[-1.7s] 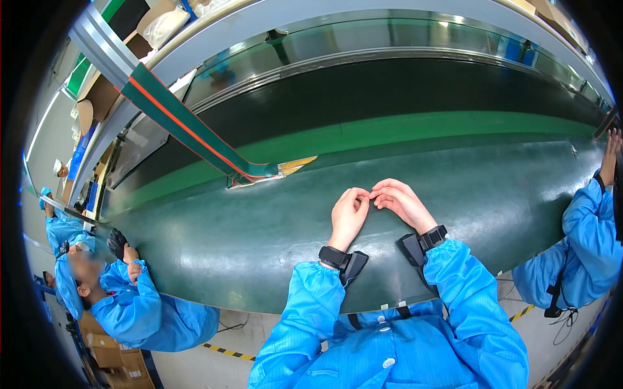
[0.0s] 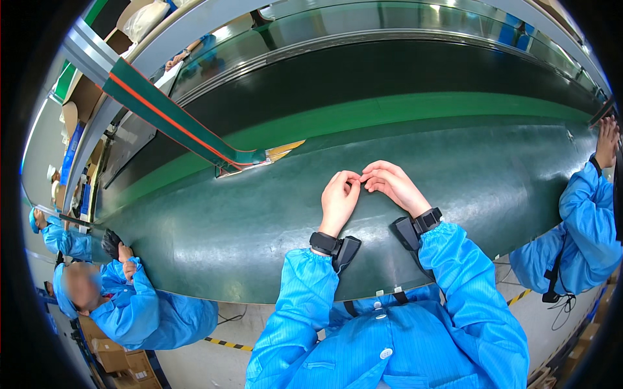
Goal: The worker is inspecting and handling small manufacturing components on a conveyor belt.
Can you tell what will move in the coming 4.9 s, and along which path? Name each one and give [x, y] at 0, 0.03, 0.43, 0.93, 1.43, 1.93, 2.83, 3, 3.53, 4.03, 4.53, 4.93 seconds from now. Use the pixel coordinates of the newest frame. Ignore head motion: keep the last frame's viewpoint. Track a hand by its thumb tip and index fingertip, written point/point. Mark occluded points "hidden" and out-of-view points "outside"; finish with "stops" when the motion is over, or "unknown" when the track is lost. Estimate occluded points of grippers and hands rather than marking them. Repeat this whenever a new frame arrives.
left hand: [357, 182]/[357, 180] [357, 182]/[357, 180] [351, 175]/[350, 175] [343, 169]/[344, 169] [347, 171]/[346, 171] [346, 171]/[346, 170] [228, 243]/[223, 240] [174, 305]/[168, 313] [120, 301]/[119, 321] [121, 316]/[128, 319] [125, 337]/[131, 335] [129, 343]/[135, 340]
right hand: [375, 171]/[367, 172] [375, 171]/[367, 172] [380, 168]/[367, 171] [365, 156]/[354, 159] [368, 158]/[356, 157] [366, 156]/[354, 157] [371, 153]/[360, 155] [371, 154]/[361, 155] [380, 154]/[368, 153] stops

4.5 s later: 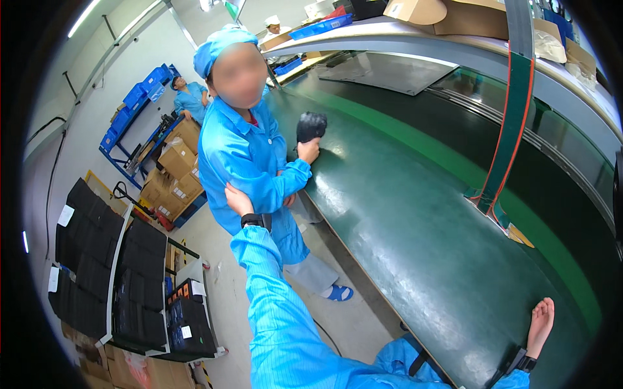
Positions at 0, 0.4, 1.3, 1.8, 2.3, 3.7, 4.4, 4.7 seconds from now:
left hand: [227, 183]/[233, 188] [224, 190]/[229, 193] [246, 199]/[247, 196] [396, 214]/[392, 211] [548, 312]/[547, 313] [539, 297]/[539, 299] stops

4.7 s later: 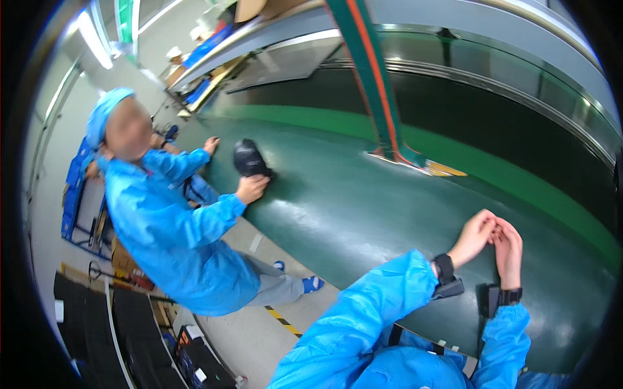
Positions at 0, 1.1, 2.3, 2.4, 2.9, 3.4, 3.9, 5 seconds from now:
small yellowish tape scrap: hidden [492, 231] [491, 232] [487, 234] [474, 213] hidden hidden hidden
left hand: [492, 220]/[494, 222] [486, 231]/[487, 230] [483, 234]/[484, 231] [482, 235]/[483, 233] [472, 212]/[472, 216] [479, 219]/[477, 225] [485, 229]/[485, 226] [488, 234]/[488, 231]
right hand: [506, 227]/[495, 219] [500, 231]/[500, 226] [492, 234]/[496, 235] [491, 236]/[495, 236] [496, 231]/[490, 216] [503, 229]/[497, 221] [499, 231]/[501, 214] [497, 235]/[500, 218]

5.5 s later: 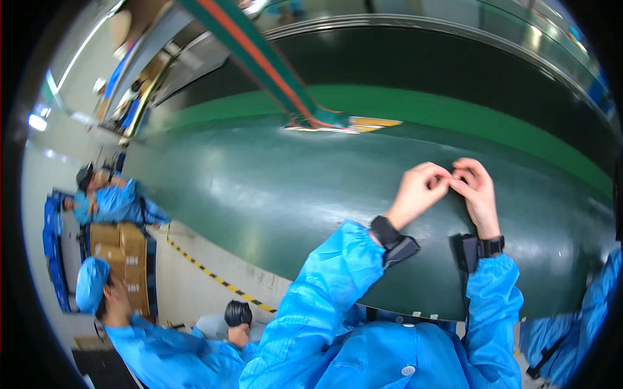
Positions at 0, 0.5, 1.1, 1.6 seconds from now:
left hand: [447, 183]/[446, 177] [451, 184]/[447, 183] [448, 162]/[441, 161] [442, 150]/[438, 154]
right hand: [452, 185]/[456, 166] [458, 186]/[460, 169] [468, 169]/[469, 157] [470, 164]/[469, 153]

